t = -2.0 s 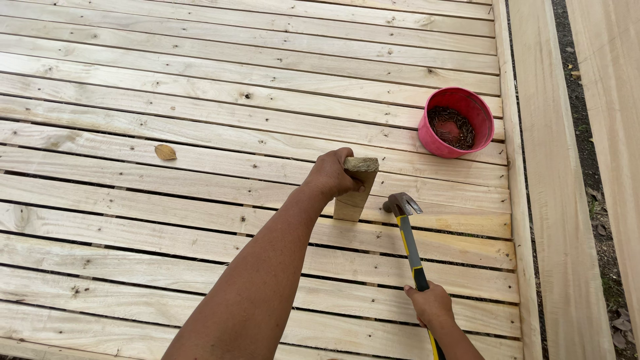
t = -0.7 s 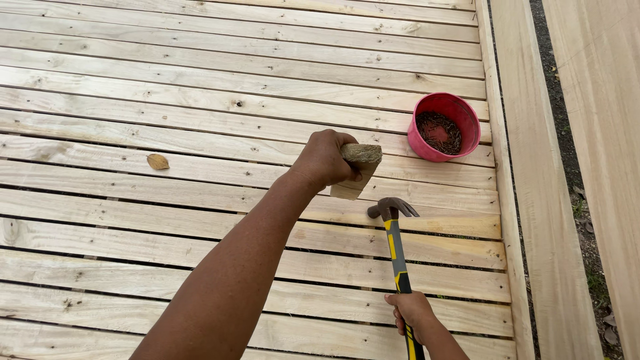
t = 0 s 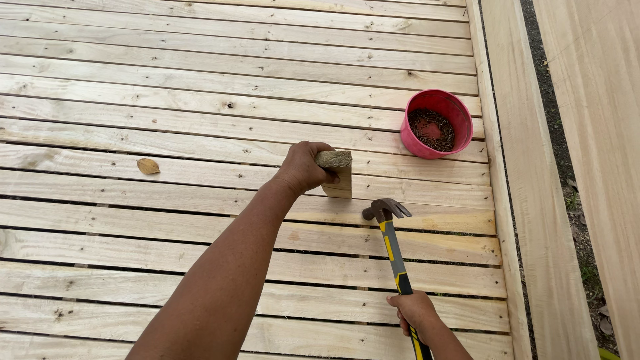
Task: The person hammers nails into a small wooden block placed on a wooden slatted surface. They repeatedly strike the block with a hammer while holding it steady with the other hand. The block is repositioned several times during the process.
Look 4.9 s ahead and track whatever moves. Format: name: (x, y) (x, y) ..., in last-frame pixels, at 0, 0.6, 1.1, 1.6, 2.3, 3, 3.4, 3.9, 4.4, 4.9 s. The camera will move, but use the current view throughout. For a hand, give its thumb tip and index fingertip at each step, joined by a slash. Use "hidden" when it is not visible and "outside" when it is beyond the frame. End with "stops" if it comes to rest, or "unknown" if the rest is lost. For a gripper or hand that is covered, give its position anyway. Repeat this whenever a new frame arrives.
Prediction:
claw hammer with yellow and black handle: (399, 270) (403, 213) (386, 222) (381, 227) (401, 200) (427, 190) (398, 213) (391, 224) (403, 212) (404, 222)
left hand: (338, 182)/(335, 156) (338, 174)/(324, 142) (339, 176)/(322, 141) (338, 180)/(320, 143) (343, 179)/(318, 134) (343, 178)/(317, 132) (342, 177)/(315, 131) (340, 181)/(315, 139) (341, 178)/(334, 162) (343, 179)/(336, 165)
right hand: (389, 299)/(399, 306) (385, 240)/(397, 254) (373, 251)/(387, 265) (370, 256)/(385, 272) (386, 237)/(404, 255) (400, 229)/(417, 244) (389, 246)/(407, 258) (385, 257)/(406, 269) (390, 244)/(410, 257) (398, 253)/(419, 265)

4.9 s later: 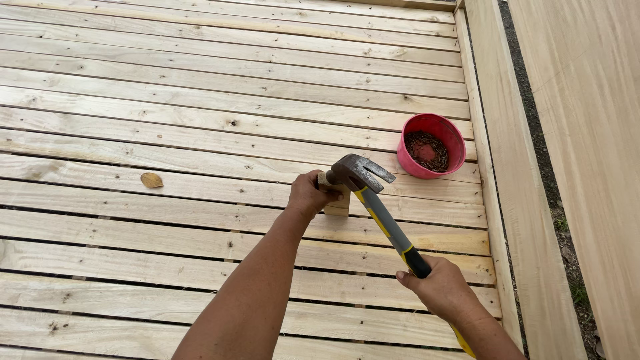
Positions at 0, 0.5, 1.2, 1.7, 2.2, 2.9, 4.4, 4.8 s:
claw hammer with yellow and black handle: (400, 241) (399, 237) (406, 267) (404, 243) (409, 239) (402, 246) (408, 229) (399, 251)
right hand: (393, 272)/(414, 284) (391, 266)/(411, 278) (394, 291)/(403, 302) (388, 262)/(398, 276) (390, 257)/(400, 270) (388, 266)/(395, 280) (388, 251)/(396, 263) (388, 270)/(397, 281)

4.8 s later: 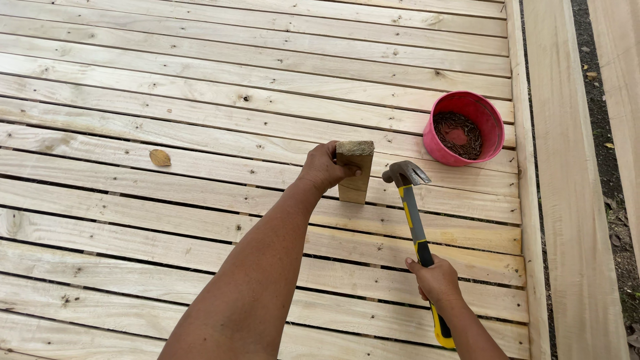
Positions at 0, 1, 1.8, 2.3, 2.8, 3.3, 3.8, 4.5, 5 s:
small wooden block: (354, 171) (353, 173) (361, 142) (360, 150) (359, 153) (363, 150) (362, 150) (361, 160) (363, 151)
claw hammer with yellow and black handle: (419, 240) (413, 251) (413, 247) (414, 249) (414, 243) (421, 201) (439, 190) (418, 212) (422, 201)
left hand: (360, 174)/(352, 154) (361, 180)/(355, 155) (363, 152)/(360, 128) (361, 160)/(363, 134) (361, 163)/(359, 138) (368, 154)/(364, 139) (367, 155)/(363, 136) (367, 160)/(365, 142) (364, 160)/(362, 142)
right hand: (406, 259)/(415, 272) (402, 277)/(411, 286) (403, 279)/(413, 289) (403, 280)/(412, 290) (403, 272)/(415, 283) (404, 229)/(420, 245) (410, 217)/(427, 236) (405, 240)/(428, 256) (402, 227)/(421, 247)

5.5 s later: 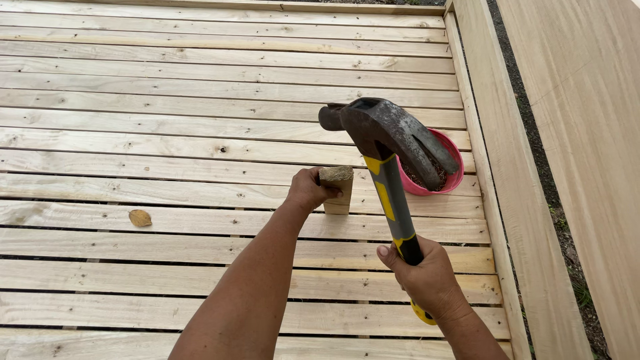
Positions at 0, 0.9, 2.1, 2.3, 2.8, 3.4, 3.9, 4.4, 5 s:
claw hammer with yellow and black handle: (400, 220) (427, 231) (405, 269) stops
left hand: (341, 195)/(334, 179) (341, 192)/(334, 177) (341, 205)/(337, 183) (341, 207)/(336, 187) (340, 206)/(337, 186) (342, 206)/(336, 188) (345, 208)/(337, 189) (343, 210)/(339, 193) (361, 187)/(351, 181)
right hand: (381, 251)/(396, 270) (406, 252)/(416, 268) (395, 296)/(405, 305) (395, 295)/(405, 303) (398, 297)/(408, 305) (392, 296)/(401, 304) stops

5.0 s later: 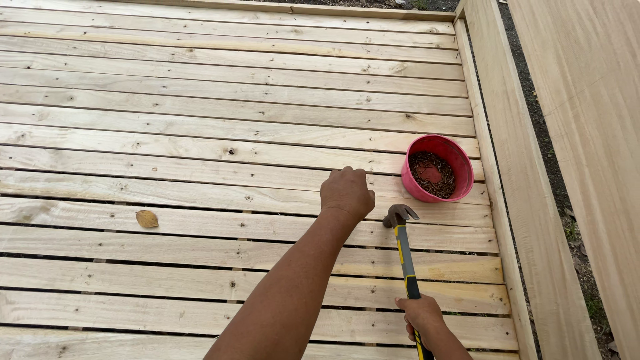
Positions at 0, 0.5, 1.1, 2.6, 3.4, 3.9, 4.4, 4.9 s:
small wooden block: (352, 200) (352, 200) (342, 202) (345, 201) (337, 178) (334, 176) (338, 176) (340, 176)
claw hammer with yellow and black handle: (409, 274) (408, 274) (411, 278) (411, 278) (409, 280) (405, 256) (397, 251) (399, 255)
left hand: (371, 193)/(360, 187) (345, 199)/(353, 190) (344, 211)/(343, 193) (348, 210)/(349, 189) (340, 186)/(338, 165) (338, 174)/(337, 151) (342, 173)/(341, 151) (345, 174)/(342, 153)
right hand: (397, 300)/(408, 309) (395, 298)/(404, 307) (400, 303)/(409, 313) (401, 306)/(408, 312) (397, 305)/(405, 316) (387, 273)/(393, 287) (381, 269)/(390, 283) (386, 274)/(394, 288)

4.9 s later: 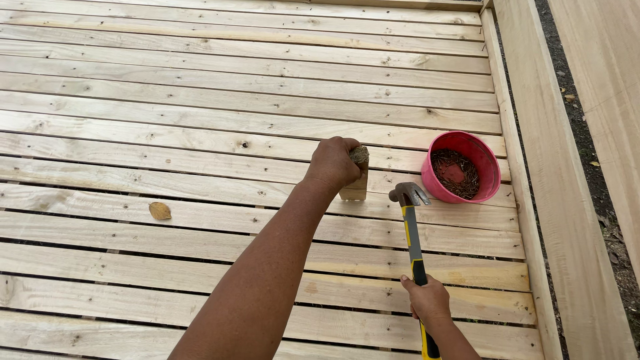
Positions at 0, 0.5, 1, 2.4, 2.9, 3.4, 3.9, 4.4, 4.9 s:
small wooden block: (357, 173) (358, 173) (357, 169) (373, 170) (368, 168) (367, 170) (368, 171) (364, 167) (367, 166)
claw hammer with yellow and black handle: (416, 258) (415, 260) (411, 274) (412, 285) (426, 241) (426, 227) (428, 226) (458, 208) (447, 244)
left hand: (363, 172)/(360, 150) (364, 171)/(363, 150) (366, 174)/(363, 149) (368, 172)/(376, 153) (369, 171)/(356, 131) (370, 172)/(346, 121) (371, 179)/(347, 122) (373, 168)/(364, 147) (386, 166)/(358, 134)
right hand: (402, 277)/(409, 292) (402, 281)/(411, 295) (398, 297)/(408, 308) (404, 311)/(414, 323) (408, 262)/(420, 278) (407, 253)/(424, 269) (411, 253)/(427, 266) (428, 237)/(440, 253) (417, 257)/(426, 273)

